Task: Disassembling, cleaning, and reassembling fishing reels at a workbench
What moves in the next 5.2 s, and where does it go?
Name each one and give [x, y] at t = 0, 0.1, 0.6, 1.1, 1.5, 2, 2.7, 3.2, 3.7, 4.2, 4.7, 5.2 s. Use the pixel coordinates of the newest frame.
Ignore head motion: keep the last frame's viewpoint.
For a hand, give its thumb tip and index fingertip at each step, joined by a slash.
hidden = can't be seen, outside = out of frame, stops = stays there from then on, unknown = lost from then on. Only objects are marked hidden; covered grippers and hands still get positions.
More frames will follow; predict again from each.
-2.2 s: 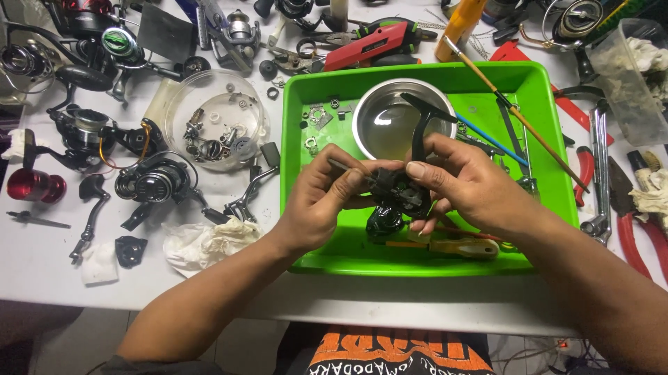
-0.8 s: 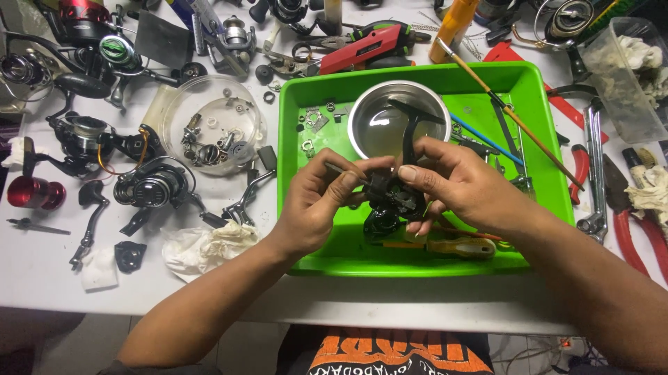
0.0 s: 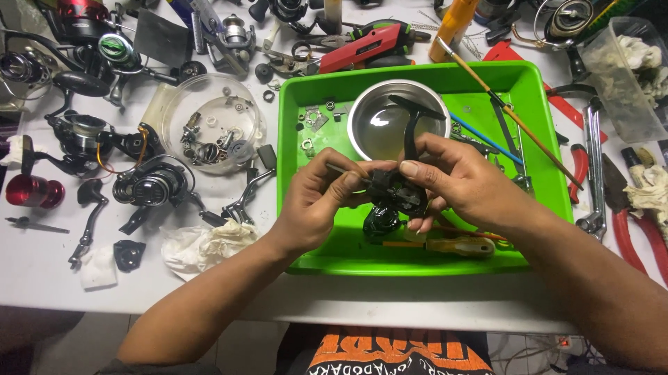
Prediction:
left hand: [356, 177]/[356, 182] [356, 177]/[356, 182] [358, 179]/[360, 182] [355, 169]/[362, 175] [361, 172]/[368, 177] [352, 169]/[359, 173] [353, 168]/[360, 171] [351, 167]/[359, 169] [343, 166]/[349, 167] [349, 165]/[355, 168] [341, 163]/[349, 164] [345, 165]/[354, 167]

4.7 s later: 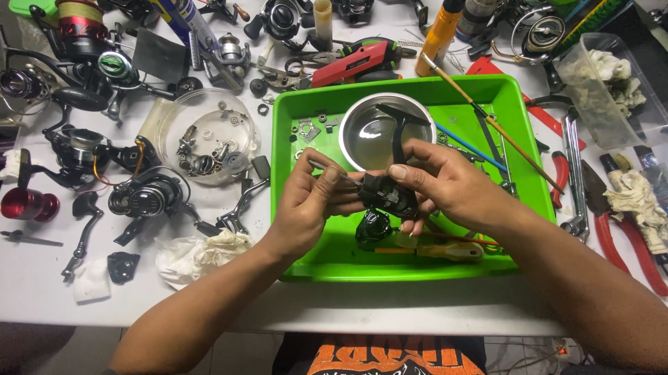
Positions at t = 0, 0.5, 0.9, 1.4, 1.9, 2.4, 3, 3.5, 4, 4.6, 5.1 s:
left hand: [333, 171]/[341, 172] [336, 172]/[346, 175] [343, 181]/[351, 182] [335, 173]/[344, 175] [347, 178]/[353, 181] [333, 174]/[341, 175] [346, 181]/[353, 182] [328, 172]/[336, 174] [343, 180]/[350, 182] [330, 174]/[336, 176] [337, 176]/[344, 178]

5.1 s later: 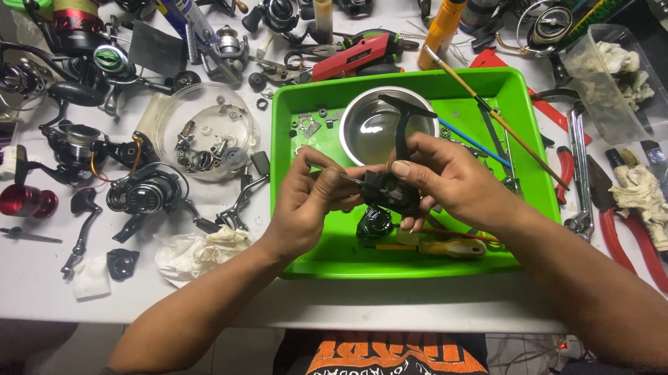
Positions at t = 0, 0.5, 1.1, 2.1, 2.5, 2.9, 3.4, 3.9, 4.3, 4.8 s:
black fishing reel body with metal shaft: [392, 185] [396, 184] [391, 185] [388, 190] [388, 188] [391, 185] [391, 183] [389, 181] [382, 174] [377, 168]
left hand: [339, 172]/[346, 174] [335, 171]/[341, 173] [338, 174]/[344, 175] [349, 179]/[354, 180] [345, 174]/[350, 178] [336, 165]/[341, 172] [347, 171]/[352, 172] [358, 179]/[366, 161] [365, 192]/[361, 167] [364, 190]/[363, 156]
right hand: [395, 167]/[380, 166] [399, 165]/[384, 165] [394, 166]/[381, 167] [390, 170]/[378, 169] [390, 169]/[377, 168] [394, 165]/[382, 167] [394, 164]/[382, 164] [392, 164]/[386, 163] [395, 167]/[410, 147] [383, 178]/[393, 173]

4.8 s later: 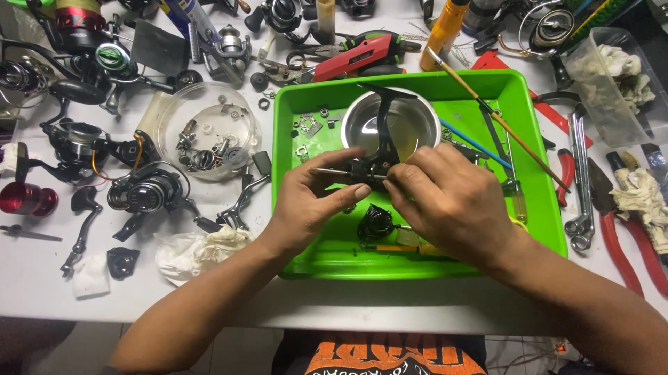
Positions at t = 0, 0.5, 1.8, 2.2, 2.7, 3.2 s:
black fishing reel body with metal shaft: [380, 169] [380, 173] [367, 171] [370, 175] [375, 180] [362, 172]
left hand: [367, 191]/[365, 157] [366, 197]/[361, 164] [361, 193]/[347, 165] [367, 200]/[354, 171] [370, 203]/[361, 172] [344, 175]/[337, 160]
right hand: [385, 179]/[395, 174] [387, 184]/[395, 181] [373, 190]/[391, 169] [375, 186]/[386, 177] [382, 189]/[391, 185] [391, 189]/[384, 173]

